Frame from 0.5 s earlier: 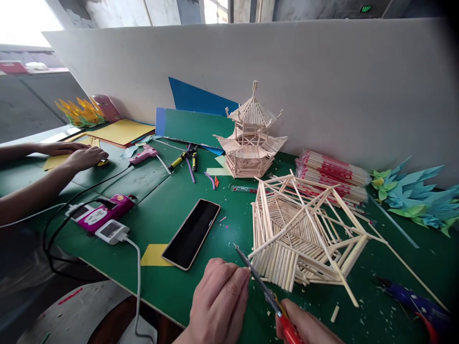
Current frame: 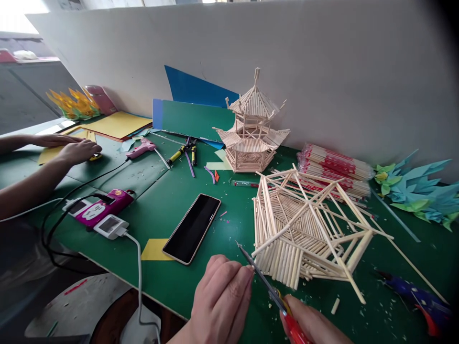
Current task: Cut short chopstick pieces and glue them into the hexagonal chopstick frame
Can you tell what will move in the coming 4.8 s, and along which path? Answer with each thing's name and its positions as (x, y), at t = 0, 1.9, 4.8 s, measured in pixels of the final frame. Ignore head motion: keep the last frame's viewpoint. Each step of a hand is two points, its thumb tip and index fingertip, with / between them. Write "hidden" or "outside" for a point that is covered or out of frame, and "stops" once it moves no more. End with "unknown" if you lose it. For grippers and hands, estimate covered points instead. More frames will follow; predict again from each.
left hand: (244, 281)/(258, 277) (265, 321)/(254, 279) unknown

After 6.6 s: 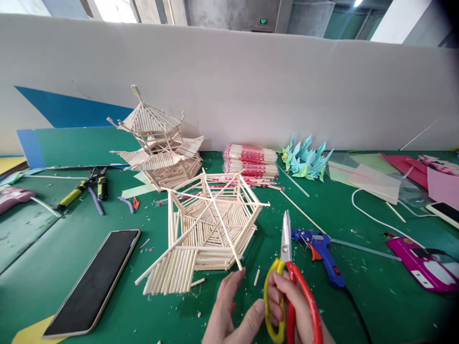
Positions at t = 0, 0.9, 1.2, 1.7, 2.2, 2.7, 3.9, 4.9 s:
red and yellow scissors: (274, 271) (293, 263) stops
hexagonal chopstick frame: (212, 225) (212, 225) (212, 224) (199, 222) (199, 222) (204, 223) (206, 230) (206, 230)
short chopstick piece: hidden hidden hidden hidden (263, 205) (263, 245) outside outside
left hand: (257, 302)/(245, 273) (258, 284)/(261, 290) (251, 283)/(256, 277) (234, 286)/(238, 277) (218, 280)/(213, 258) (234, 288)/(228, 261) outside outside

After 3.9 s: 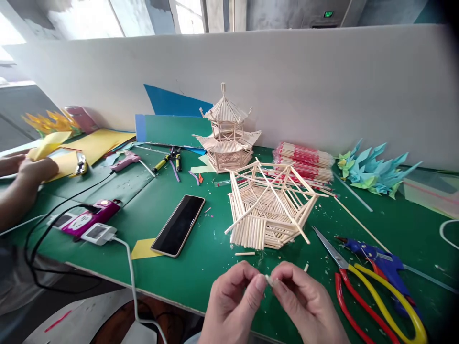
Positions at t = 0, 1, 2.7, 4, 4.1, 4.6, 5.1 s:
short chopstick piece: (268, 279) (250, 272) (203, 236) (223, 237) (224, 237) (225, 241) (226, 236)
left hand: (265, 277)/(264, 295) (254, 277)/(254, 283) (202, 237)/(205, 239) (225, 238)/(225, 246) (226, 238)/(224, 247) (225, 240)/(224, 253) (229, 239)/(226, 251)
right hand: (271, 281)/(270, 294) (257, 273)/(252, 277) (236, 266)/(236, 256) (249, 261)/(244, 244) (240, 253)/(234, 234) (231, 241)/(225, 234) (238, 245)/(236, 227)

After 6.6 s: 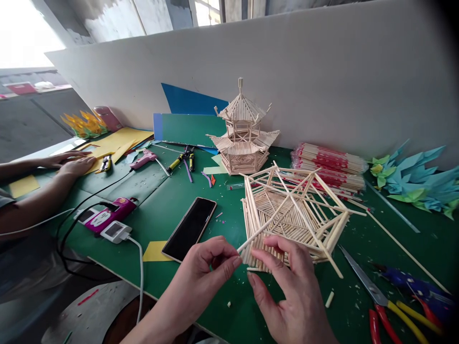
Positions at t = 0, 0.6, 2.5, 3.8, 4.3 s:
short chopstick piece: (240, 254) (241, 256) (309, 313) (309, 334) (315, 271)
left hand: (244, 255)/(238, 272) (245, 258)/(238, 273) (276, 332)/outside (306, 326)/outside (291, 286)/(295, 285)
right hand: (257, 272)/(252, 252) (256, 270)/(252, 251) (315, 322)/(308, 334) (313, 327)/(301, 318) (331, 281)/(319, 277)

